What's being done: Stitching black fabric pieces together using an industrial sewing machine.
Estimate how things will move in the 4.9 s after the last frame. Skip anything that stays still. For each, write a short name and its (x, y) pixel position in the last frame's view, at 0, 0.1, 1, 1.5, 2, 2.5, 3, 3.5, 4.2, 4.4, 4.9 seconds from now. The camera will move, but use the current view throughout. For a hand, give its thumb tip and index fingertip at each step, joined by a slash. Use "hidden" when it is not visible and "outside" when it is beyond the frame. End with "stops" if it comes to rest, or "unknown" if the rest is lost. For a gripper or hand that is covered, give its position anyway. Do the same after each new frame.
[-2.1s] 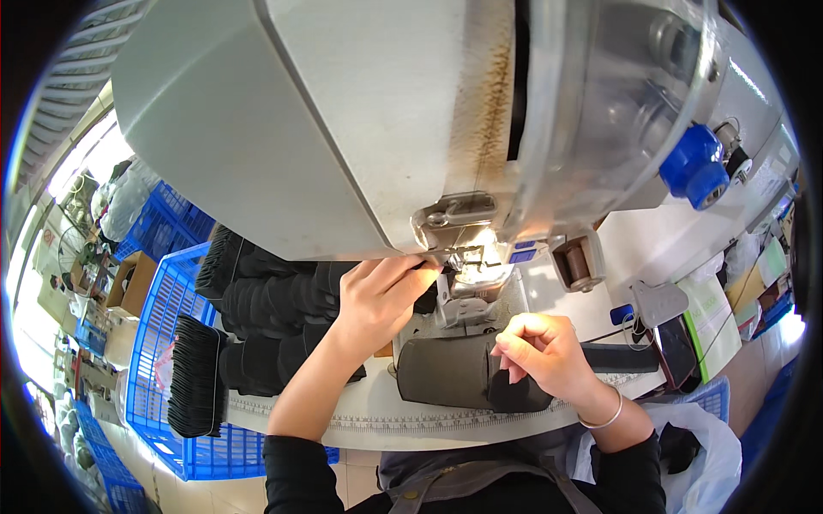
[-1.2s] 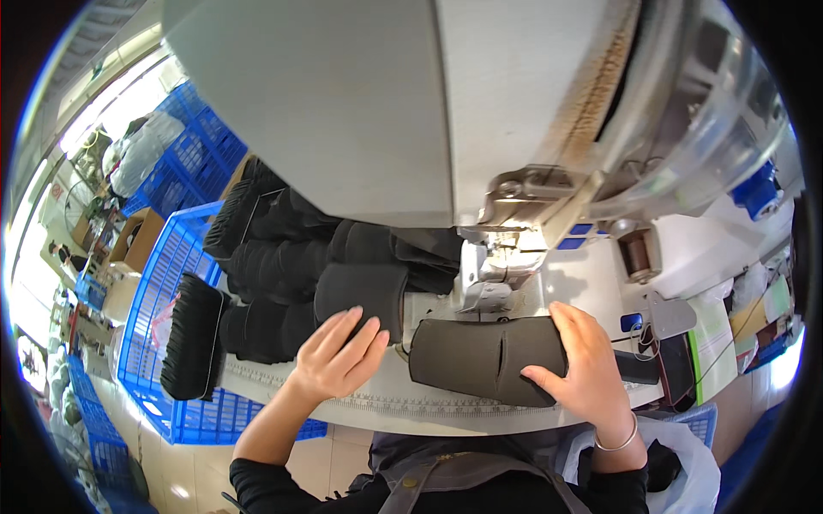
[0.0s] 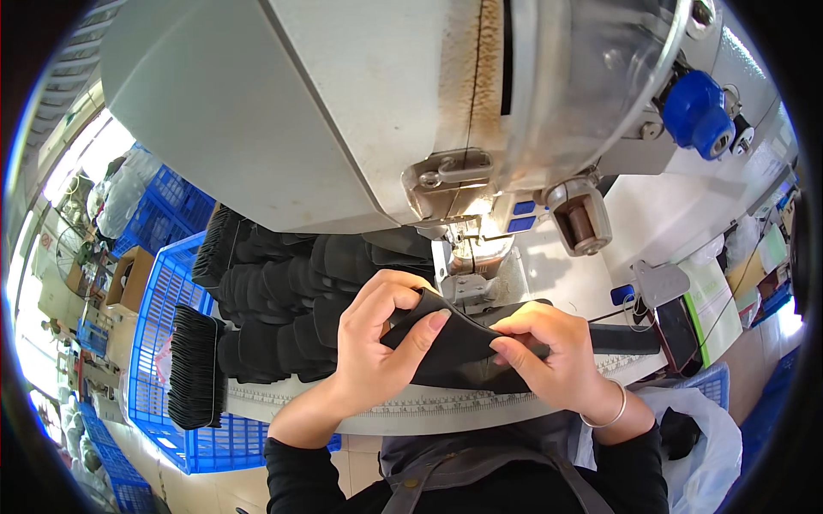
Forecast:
black fabric piece: (450, 343) (448, 341) (442, 303) (440, 302) (419, 278) (403, 253) (419, 271) (404, 260) (343, 317) stops
black fabric piece: hidden hidden hidden hidden (469, 353) (469, 353) (469, 353) (472, 350) (469, 347) (477, 380) (450, 339)
left hand: (441, 315)/(420, 312) (434, 301)/(422, 297) (437, 247)/(446, 255) (433, 252)/(430, 247) (459, 339)/(468, 309) (427, 291)/(443, 270) (411, 254)/(429, 246) (406, 269)/(420, 257) (427, 355)/(423, 316) (483, 374)/(469, 353) (448, 330)/(419, 328)
right hand: (495, 346)/(496, 332) (496, 346)/(498, 333) (501, 306)/(502, 307) (497, 305)/(500, 319) (488, 301)/(488, 314) (486, 302)/(485, 316) (508, 313)/(506, 326) (511, 360)/(526, 305) (528, 298)/(519, 289) (493, 322)/(489, 290) (502, 347)/(501, 331)

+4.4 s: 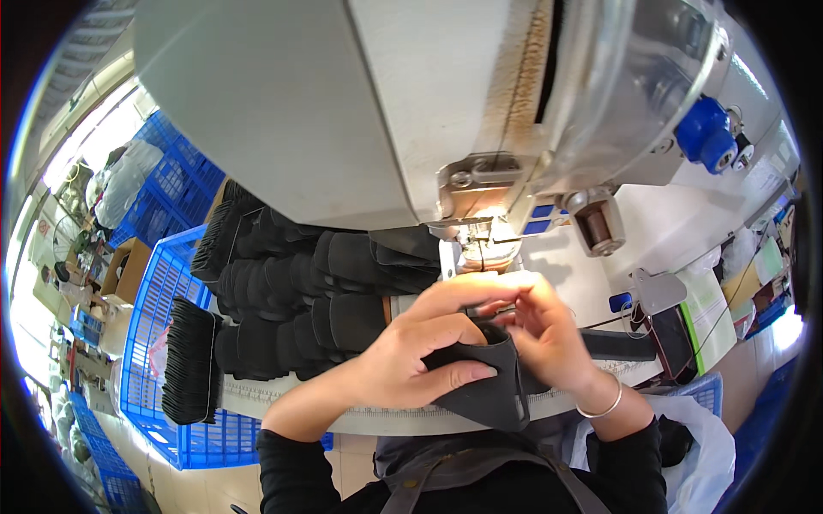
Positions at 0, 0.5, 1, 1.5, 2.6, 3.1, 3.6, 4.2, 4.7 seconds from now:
black fabric piece: (481, 378) (456, 337) (457, 326) (454, 306) (437, 275) (421, 262) (429, 270) (422, 267) (354, 324)
left hand: (487, 373)/(474, 351) (454, 329)/(424, 326) (443, 277)/(444, 279) (446, 243)/(454, 257) (465, 340)/(468, 301) (441, 304)/(455, 278) (422, 254)/(435, 246) (421, 255)/(438, 246) (384, 368)/(389, 353)
right hand: (496, 323)/(493, 291) (505, 347)/(504, 331) (504, 328)/(508, 325) (508, 305)/(507, 308) (501, 309)/(500, 321) (490, 299)/(486, 313) (525, 324)/(519, 334) (529, 334)/(528, 337) (520, 362)/(543, 298)

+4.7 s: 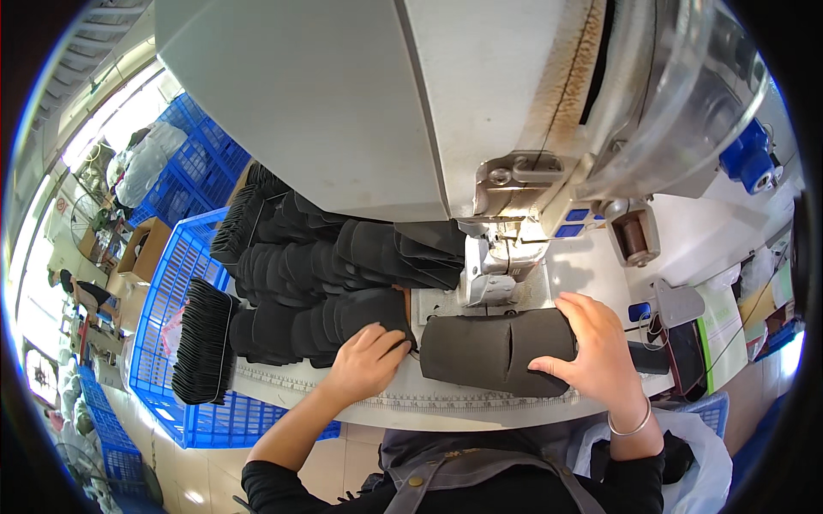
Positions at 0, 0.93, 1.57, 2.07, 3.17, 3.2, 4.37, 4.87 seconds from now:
black fabric piece: (373, 315) (383, 298) (383, 298) (383, 298) hidden hidden hidden hidden
black fabric piece: (499, 350) (497, 357) (482, 336) (476, 313) (462, 303) (466, 302) (452, 267) (451, 262)
left hand: (399, 361)/(405, 346) (500, 350)/(484, 333) (474, 303)/(469, 290) (465, 262)/(466, 273) (467, 251)/(468, 253) (467, 255)/(467, 251) (451, 248)/(462, 241) (454, 247)/(463, 243)
right hand: (536, 366)/(564, 302) (504, 344)/(500, 322) (524, 347)/(531, 338) (524, 317)/(526, 322) (518, 312)/(519, 327) (518, 311)/(520, 327) (520, 324)/(515, 339) (530, 330)/(525, 343)

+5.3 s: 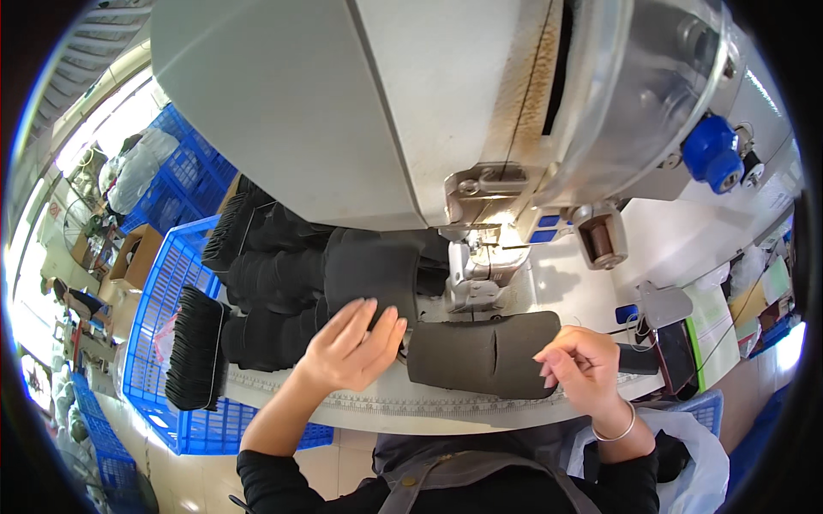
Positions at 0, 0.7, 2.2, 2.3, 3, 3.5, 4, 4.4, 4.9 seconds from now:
black fabric piece: (372, 276) (361, 325) (362, 316) (362, 316) hidden hidden hidden hidden hidden
black fabric piece: (485, 355) (487, 358) (460, 347) (462, 341) (460, 311) (460, 308) (464, 289) (431, 274) (434, 275)
left hand: (390, 326)/(398, 321) (381, 360)/(386, 340) (453, 299)/(456, 298) (454, 285)/(457, 290) (458, 250)/(467, 258) (454, 250)/(463, 251) (455, 313)/(455, 296) (452, 319)/(467, 297) (427, 258)/(444, 249)
right hand: (545, 350)/(540, 359) (527, 354)/(545, 318) (507, 357)/(512, 347) (509, 348)/(512, 341) (510, 318)/(512, 329) (512, 312)/(515, 327) (506, 314)/(509, 329) (492, 299)/(489, 310) (500, 324)/(498, 340)

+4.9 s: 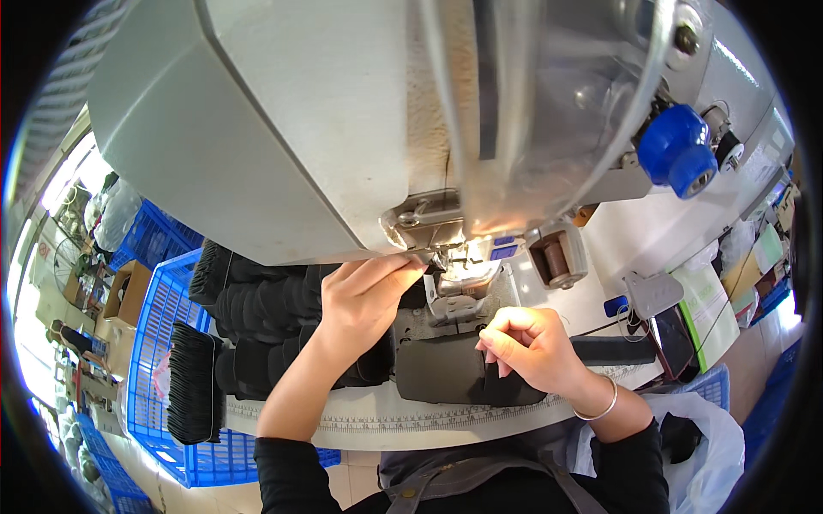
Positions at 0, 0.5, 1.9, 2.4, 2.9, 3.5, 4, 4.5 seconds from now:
black fabric piece: (410, 293) (410, 292) (342, 319) stops
black fabric piece: (468, 369) (468, 369) (478, 371) (490, 369) (462, 378) (443, 371) (439, 351) (442, 322)
left hand: (403, 277)/(417, 267) (407, 274)/(420, 266) (463, 402)/(457, 337) (483, 417)/(480, 334) (486, 412)/(459, 349) (435, 340)/(412, 348) (432, 305)/(429, 309) (432, 265)/(442, 276)
right hand: (482, 335)/(483, 350) (504, 346)/(504, 353) (509, 388)/(513, 319) (511, 397)/(517, 326) (482, 420)/(491, 356) (480, 389)/(479, 372) (482, 362)/(478, 367) (492, 321)/(475, 340)

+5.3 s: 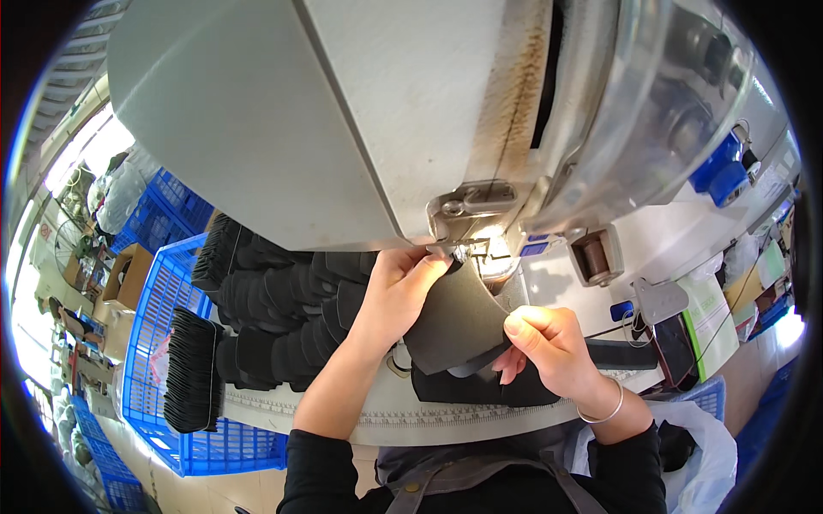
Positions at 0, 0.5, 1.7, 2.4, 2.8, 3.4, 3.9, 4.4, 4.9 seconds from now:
black fabric piece: (455, 319) (433, 296) (428, 281) (372, 311) (383, 309) stops
black fabric piece: (481, 389) (481, 389) (481, 389) (490, 364) (508, 364) (500, 358) (470, 366) (467, 364) (456, 327)
left hand: (440, 260)/(451, 263) (477, 360)/(481, 333) (431, 268)/(445, 259) (388, 358)/(392, 338) (476, 416)/(501, 330) (473, 406)/(484, 329) (477, 351)/(449, 329) (462, 340)/(442, 335) (451, 268)/(457, 279)
right hand: (508, 320)/(502, 348) (498, 308)/(490, 339) (544, 334)/(527, 357) (518, 377)/(536, 323) (517, 378)/(527, 327) (537, 370)/(556, 331) (498, 379)/(501, 355) (510, 375)/(506, 372) (499, 337)/(494, 342)

